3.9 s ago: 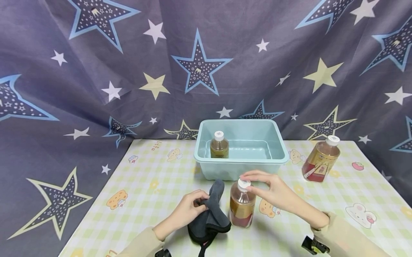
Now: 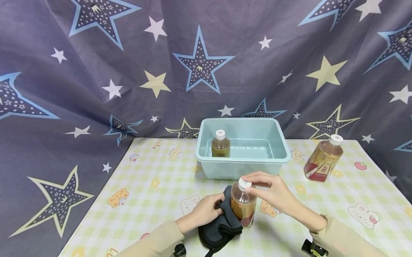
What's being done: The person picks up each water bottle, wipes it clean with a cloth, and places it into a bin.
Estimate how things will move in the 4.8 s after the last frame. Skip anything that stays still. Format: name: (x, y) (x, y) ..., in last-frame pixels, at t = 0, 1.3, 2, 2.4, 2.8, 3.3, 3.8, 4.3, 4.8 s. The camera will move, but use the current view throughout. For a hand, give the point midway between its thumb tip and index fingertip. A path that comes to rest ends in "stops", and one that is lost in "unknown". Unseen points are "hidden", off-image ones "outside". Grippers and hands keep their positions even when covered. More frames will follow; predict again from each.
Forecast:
dark gray cloth: (221, 223) (226, 207) (226, 207) (224, 213) (223, 219) (222, 222) (223, 221) (224, 212) (225, 207)
left hand: (217, 206) (221, 190) (220, 192) (219, 198) (218, 202) (217, 206) (218, 203) (219, 197) (219, 192)

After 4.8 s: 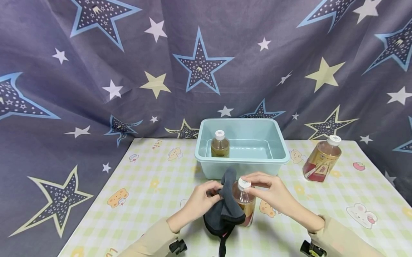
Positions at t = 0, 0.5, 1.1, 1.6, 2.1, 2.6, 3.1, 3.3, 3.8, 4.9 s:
dark gray cloth: (224, 207) (223, 210) (222, 217) (220, 221) (216, 218) (212, 217) (212, 217) (212, 217) (212, 217) (217, 213)
left hand: (219, 192) (218, 196) (218, 201) (217, 205) (214, 202) (208, 202) (207, 203) (208, 203) (208, 203) (211, 197)

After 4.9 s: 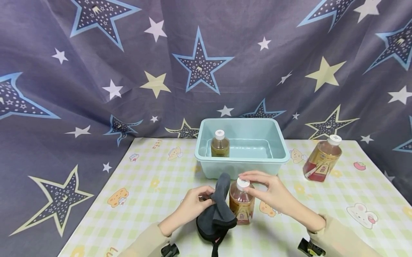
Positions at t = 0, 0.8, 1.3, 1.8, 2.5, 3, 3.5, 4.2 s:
dark gray cloth: (216, 213) (222, 210) (223, 213) (221, 218) (221, 224) (223, 218) (223, 209) (222, 212)
left hand: (211, 197) (216, 195) (217, 199) (216, 202) (216, 207) (216, 202) (218, 192) (217, 196)

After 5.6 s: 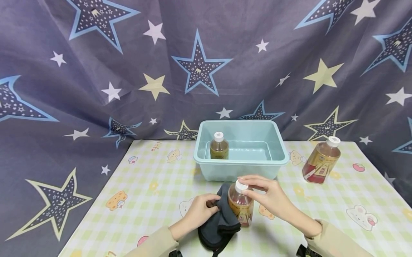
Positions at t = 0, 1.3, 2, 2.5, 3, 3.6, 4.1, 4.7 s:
dark gray cloth: (220, 221) (222, 214) (219, 222) (217, 223) (211, 218) (210, 219) (211, 219) (216, 216)
left hand: (215, 202) (215, 200) (216, 205) (214, 205) (206, 203) (205, 203) (206, 204) (210, 201)

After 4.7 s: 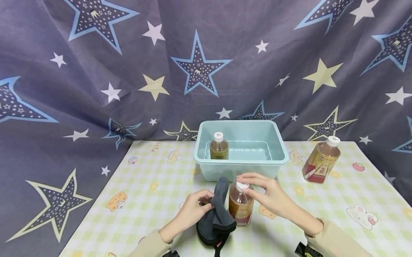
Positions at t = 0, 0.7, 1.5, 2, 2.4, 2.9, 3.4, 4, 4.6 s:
dark gray cloth: (216, 216) (223, 211) (220, 217) (219, 223) (218, 224) (221, 218) (223, 212) (221, 212) (217, 223)
left hand: (210, 201) (216, 196) (215, 201) (214, 206) (214, 206) (216, 200) (216, 194) (216, 195) (215, 204)

